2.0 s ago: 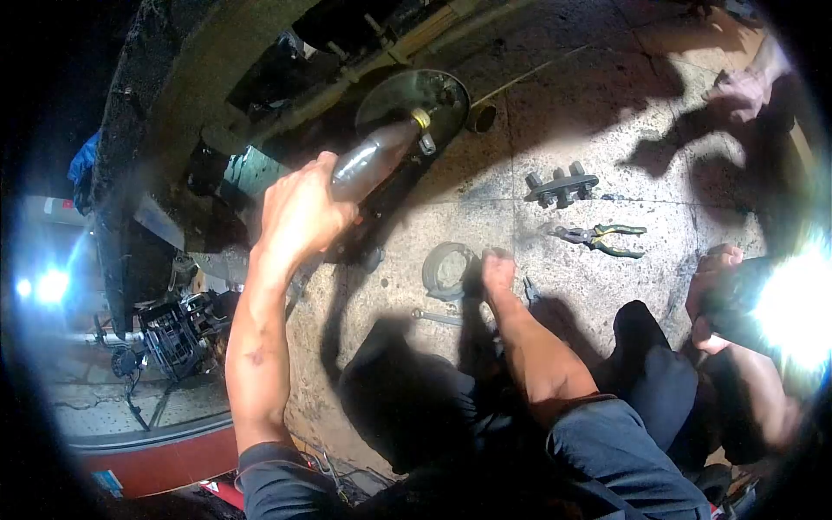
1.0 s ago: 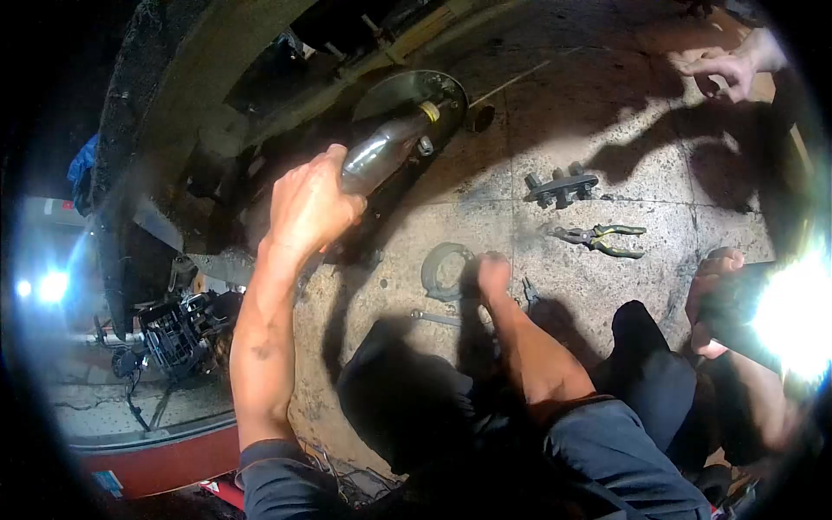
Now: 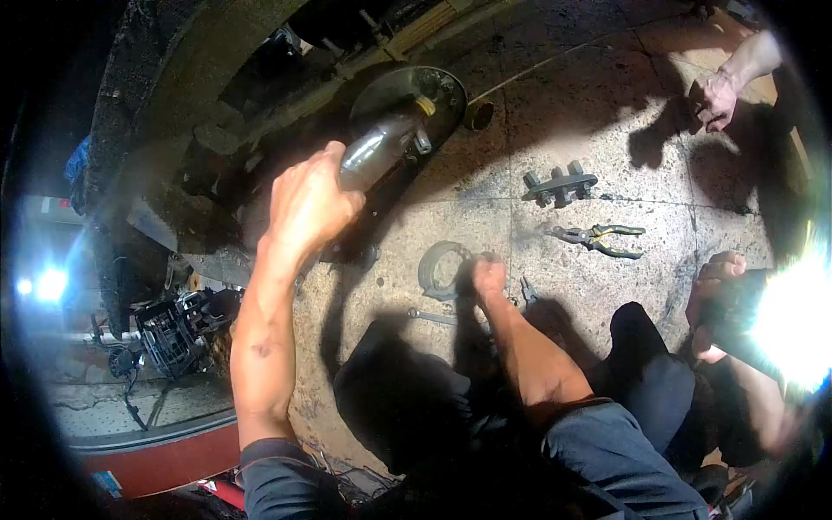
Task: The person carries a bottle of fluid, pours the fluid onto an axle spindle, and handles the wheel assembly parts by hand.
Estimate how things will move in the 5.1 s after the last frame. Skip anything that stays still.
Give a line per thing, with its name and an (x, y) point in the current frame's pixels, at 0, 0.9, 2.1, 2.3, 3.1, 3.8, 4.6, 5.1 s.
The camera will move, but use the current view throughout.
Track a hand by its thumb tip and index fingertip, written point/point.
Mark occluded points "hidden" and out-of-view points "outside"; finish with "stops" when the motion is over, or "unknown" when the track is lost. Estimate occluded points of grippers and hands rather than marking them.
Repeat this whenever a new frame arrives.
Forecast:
plastic bottle of dark fluid with yellow cap: (377, 149) (381, 149) (352, 170) (369, 154) (362, 150) (356, 147) (320, 308) (297, 373)
left hand: (349, 193)/(338, 162) (351, 189)/(342, 156) (332, 218)/(320, 181) (347, 201)/(336, 163) (341, 203)/(328, 163) (333, 199)/(319, 158) (346, 317)/(326, 311) (337, 361)/(327, 362)
right hand: (478, 256)/(481, 256) (475, 259)/(481, 258) (480, 264)/(485, 264) (479, 266)/(485, 263) (480, 267)/(483, 268) (480, 270)/(485, 270) (479, 265)/(488, 249) (483, 260)/(504, 234)

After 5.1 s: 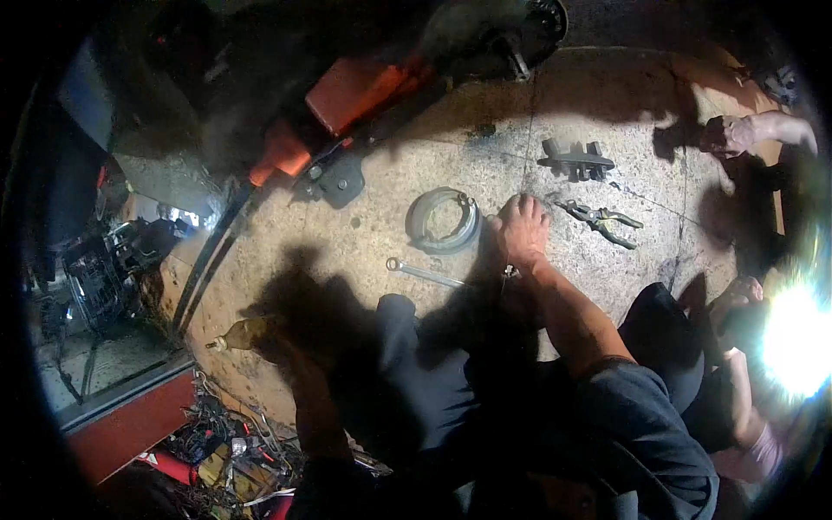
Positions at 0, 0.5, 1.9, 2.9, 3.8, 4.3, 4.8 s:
plastic bottle of dark fluid with yellow cap: (251, 334) (265, 344) (263, 345) (263, 345) hidden hidden hidden
left hand: (297, 317)/(283, 317) (329, 322)/(316, 321) (422, 249)/(415, 242) (562, 216)/(562, 206) (495, 203)/(499, 187) (445, 226)/(449, 218) (435, 239)/(439, 226)
right hand: (494, 218)/(520, 195) (489, 223)/(507, 214) (475, 199)/(481, 190) (497, 216)/(499, 211) (520, 232)/(519, 228) (543, 221)/(549, 213) (536, 215)/(543, 207)

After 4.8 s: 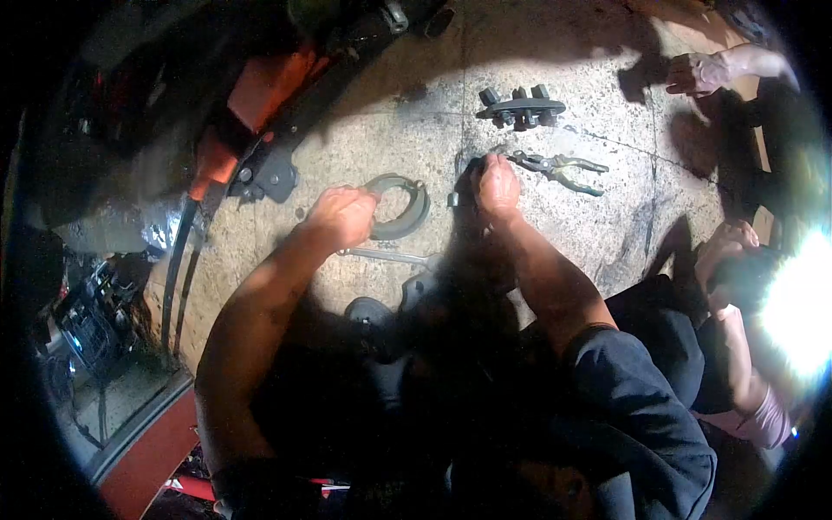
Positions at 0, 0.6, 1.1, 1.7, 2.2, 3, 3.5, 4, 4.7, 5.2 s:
small dark metal wheel bearing: (481, 164) (475, 99) (474, 160) hidden hidden hidden hidden hidden hidden hidden
left hand: (366, 215)/(370, 202) (415, 202)/(416, 195) (410, 204)/(418, 193) (416, 203)/(415, 202) (408, 203)/(408, 201) (411, 208)/(411, 205) stops
right hand: (482, 171)/(489, 161) (476, 90)/(468, 89) (475, 156)/(470, 155) (487, 174)/(490, 178) (544, 184)/(541, 188) (491, 170)/(493, 177) stops

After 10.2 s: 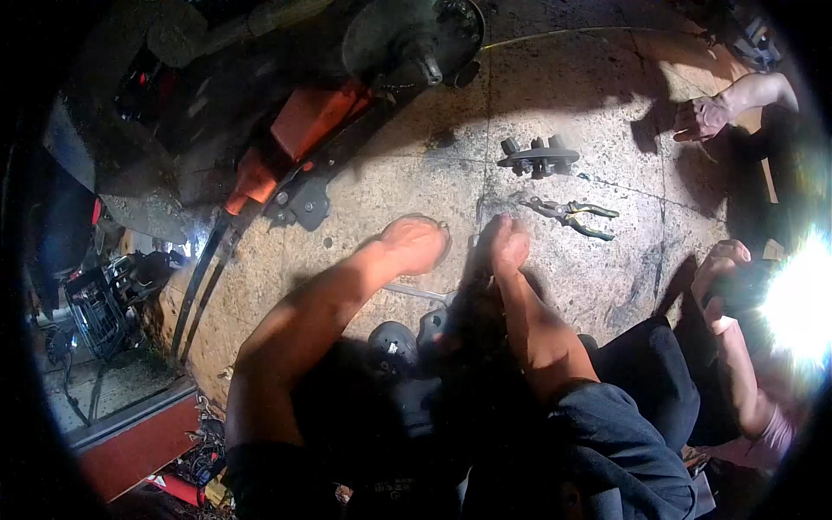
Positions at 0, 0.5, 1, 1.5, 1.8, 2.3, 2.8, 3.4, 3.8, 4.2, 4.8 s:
small dark metal wheel bearing: hidden hidden hidden hidden hidden hidden hidden hidden hidden (514, 81) outside
right hand: (505, 215)/(508, 225) (505, 216)/(509, 224) (506, 214)/(512, 221) (505, 214)/(510, 224) (506, 215)/(509, 224) (504, 213)/(510, 223) (504, 215)/(509, 222) (504, 215)/(510, 223) (504, 215)/(510, 223) (531, 67)/(508, 74) outside

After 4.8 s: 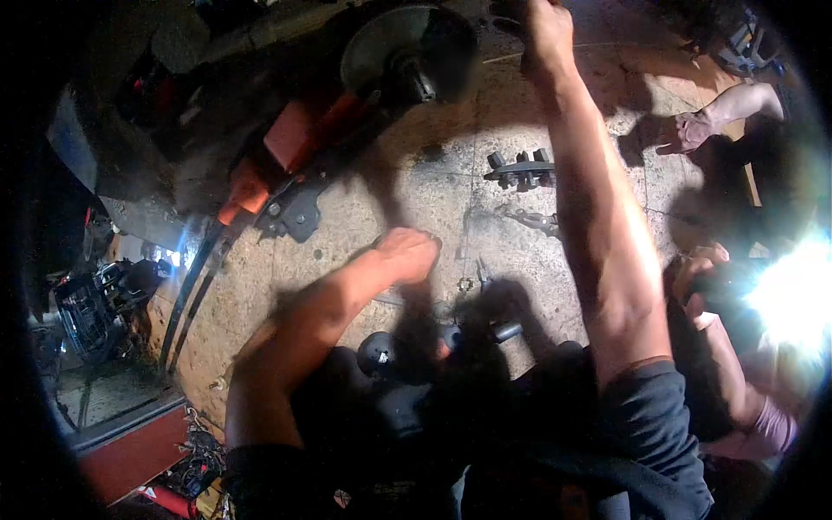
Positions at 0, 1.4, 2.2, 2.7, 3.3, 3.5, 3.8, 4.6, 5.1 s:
small dark metal wheel bearing: (510, 13) (544, 99) (520, 118) (478, 144) (427, 105) (424, 106) (421, 100) (420, 101) hidden
left hand: (420, 261)/(414, 261) (425, 238)/(430, 235) (425, 253)/(429, 250) (428, 251)/(430, 249) (422, 253)/(427, 251) (422, 253)/(429, 250) (422, 254)/(429, 249) (422, 257)/(423, 254) (419, 259)/(423, 255)
right hand: outside (541, 96)/(542, 93) (514, 130)/(522, 126) (462, 128)/(467, 143) (434, 72)/(417, 102) (417, 76)/(413, 99) (414, 78)/(421, 98) (418, 72)/(423, 95) (421, 80)/(420, 102)

